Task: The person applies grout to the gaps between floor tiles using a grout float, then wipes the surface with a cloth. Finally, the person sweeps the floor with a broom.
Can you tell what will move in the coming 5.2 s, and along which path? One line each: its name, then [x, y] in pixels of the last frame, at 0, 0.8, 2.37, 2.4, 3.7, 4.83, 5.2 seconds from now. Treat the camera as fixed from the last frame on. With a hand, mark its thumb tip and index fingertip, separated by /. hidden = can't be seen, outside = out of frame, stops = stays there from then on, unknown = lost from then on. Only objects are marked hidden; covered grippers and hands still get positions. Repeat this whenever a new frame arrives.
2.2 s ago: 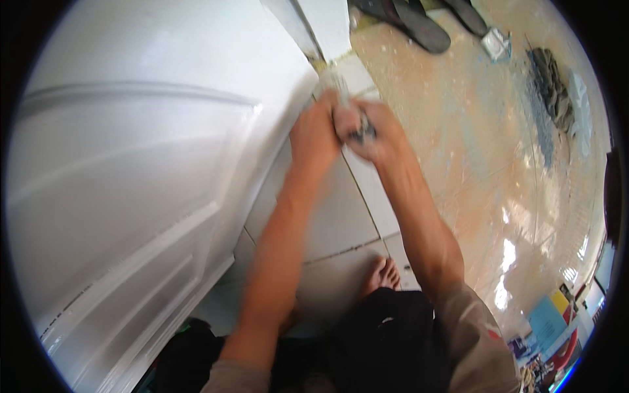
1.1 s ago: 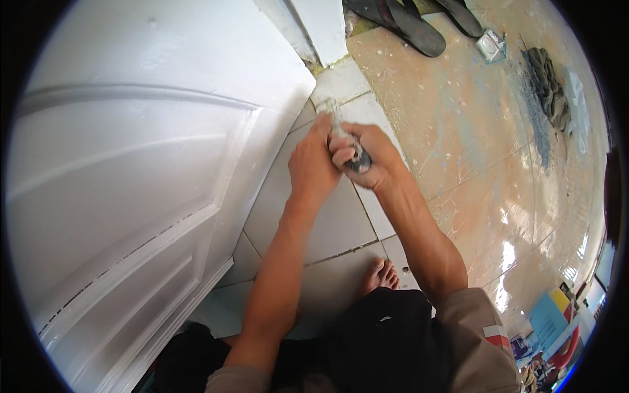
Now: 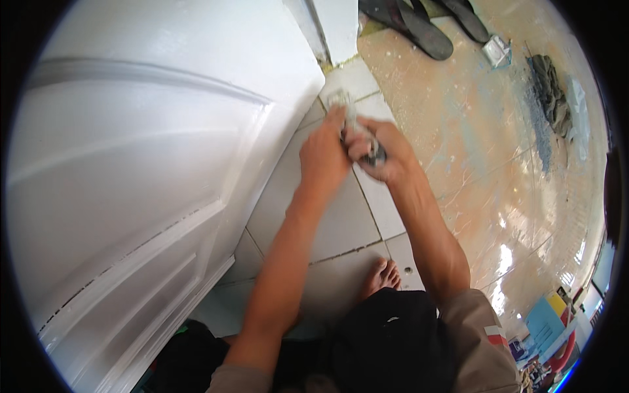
paint-crusted putty knife with black and orange handle: [354, 126] [357, 124] [359, 209] [359, 206] [372, 191] stops
metal scraper with wooden handle: hidden hidden [309, 179] [307, 176] [453, 197] [483, 187] [469, 194]
left hand: [352, 132]/[341, 103] [355, 123]/[344, 104] [368, 157]/[360, 156] [371, 156]/[362, 154] [438, 147]/[446, 141] [371, 218]/[385, 189] [368, 220]/[384, 191]
right hand: [353, 108]/[348, 110] [355, 107]/[349, 113] [352, 205]/[345, 198] [354, 204]/[348, 194] [457, 221]/[447, 207] [461, 177]/[455, 182] [457, 182]/[449, 195]

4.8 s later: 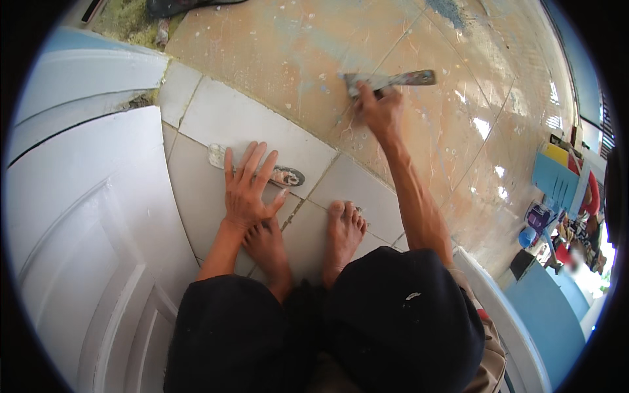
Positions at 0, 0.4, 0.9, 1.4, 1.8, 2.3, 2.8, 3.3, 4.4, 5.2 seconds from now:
metal scraper with wooden handle: [389, 81] [378, 97] [377, 103] [371, 104] [391, 90] [389, 88] [386, 86] [361, 96] [367, 87] [383, 77]
right hand: [356, 86]/[355, 94] [355, 94]/[356, 111] [348, 109]/[347, 114] [347, 112]/[346, 115] [352, 102]/[353, 111] [353, 99]/[351, 106] [350, 103]/[350, 112] [333, 109]/[336, 113] [338, 106]/[338, 107] [344, 87]/[343, 94]

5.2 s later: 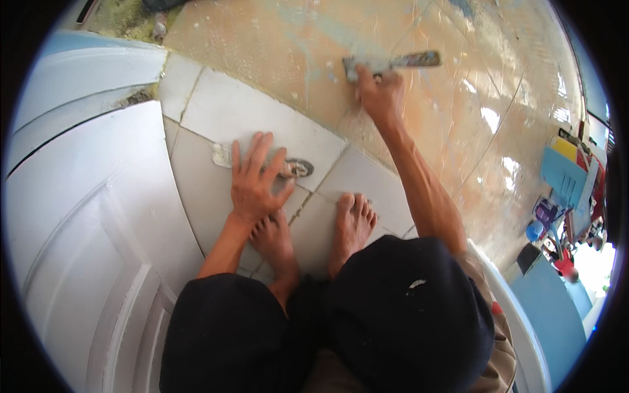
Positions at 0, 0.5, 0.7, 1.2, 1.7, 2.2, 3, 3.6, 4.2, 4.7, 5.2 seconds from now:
paint-crusted putty knife with black and orange handle: [261, 162] [261, 162] [261, 162] [261, 162] [259, 147] [245, 132] [227, 110] stops
metal scraper with wooden handle: [391, 64] [385, 56] [365, 81] [354, 89] [334, 87] [310, 79] [460, 41] [343, 142] [330, 142] [426, 91] [410, 116]
right hand: [351, 74]/[350, 82] [345, 73]/[347, 85] [339, 76]/[342, 87] [332, 85]/[341, 93] [321, 93]/[331, 99] [305, 89]/[319, 94] [432, 49]/[434, 65] [348, 130]/[343, 100] [334, 130]/[336, 97] [404, 82]/[393, 81] [381, 108]/[367, 107]

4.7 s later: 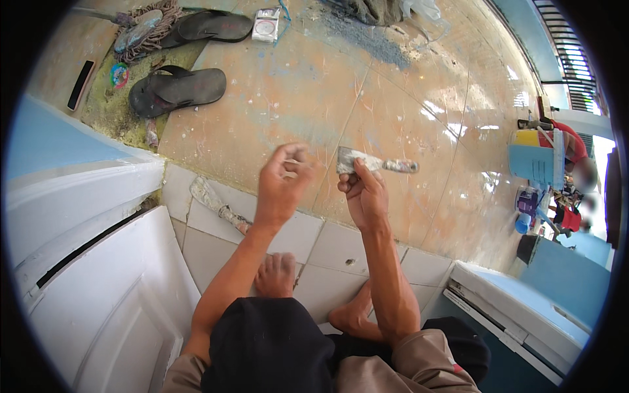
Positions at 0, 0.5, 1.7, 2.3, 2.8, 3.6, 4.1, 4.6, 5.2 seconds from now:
metal scraper with wooden handle: [377, 164] [368, 191] [326, 217] [325, 207] [326, 203] [323, 205] [323, 211] [324, 218] [323, 220]
left hand: [318, 165]/[306, 149] [329, 172]/[324, 185] [338, 225]/[330, 192] [336, 218]/[324, 183] [333, 216]/[323, 182] [333, 213]/[323, 181] [333, 215]/[322, 181] [336, 216]/[326, 182] [333, 221]/[321, 186]
right hand: [359, 162]/[350, 164] [345, 190]/[334, 192] [322, 196]/[314, 204] [320, 187]/[313, 197] stops

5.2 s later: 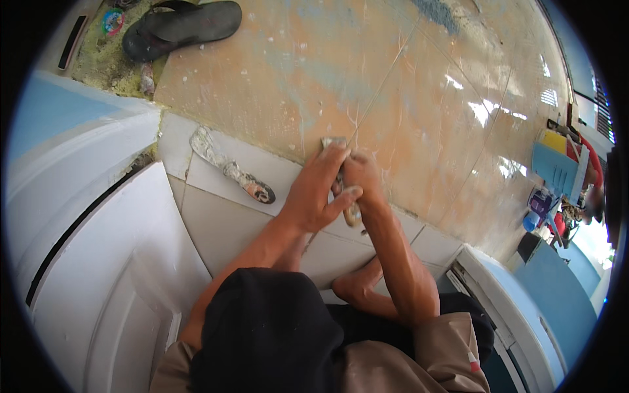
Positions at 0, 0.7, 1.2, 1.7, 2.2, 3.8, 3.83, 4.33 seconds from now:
metal scraper with wooden handle: [343, 182] [349, 146] [366, 173] [351, 159] [348, 153] [351, 158] [348, 150] [347, 142]
left hand: [357, 186]/[347, 143] [354, 159]/[343, 115] [359, 191]/[355, 150] [336, 186]/[338, 149] [356, 178]/[373, 139] [360, 144]/[358, 146] [355, 142]/[354, 145] [359, 131]/[358, 134]
right hand: [339, 144]/[330, 154] [339, 121]/[332, 135] [352, 154]/[355, 141] [349, 163]/[345, 134] [356, 166]/[353, 162] [348, 163]/[350, 155] [348, 163]/[349, 156] [348, 154]/[350, 152]

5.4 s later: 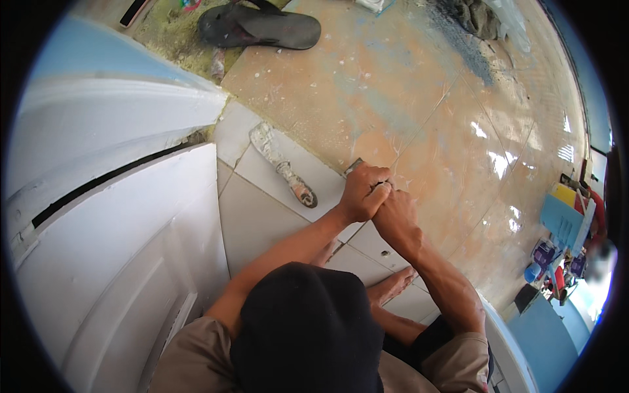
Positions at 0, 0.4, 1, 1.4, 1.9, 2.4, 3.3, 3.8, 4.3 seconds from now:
metal scraper with wooden handle: [375, 192] [371, 186] [372, 183] [369, 180] [380, 194] [383, 192] [375, 186] [374, 185] [364, 179]
left hand: [385, 185]/[387, 187] [382, 180]/[384, 183] [379, 176]/[384, 179] [379, 175]/[383, 178] [388, 187]/[392, 189] [389, 185]/[392, 188] [381, 179]/[385, 181] [381, 181]/[385, 183] [371, 171]/[378, 174]

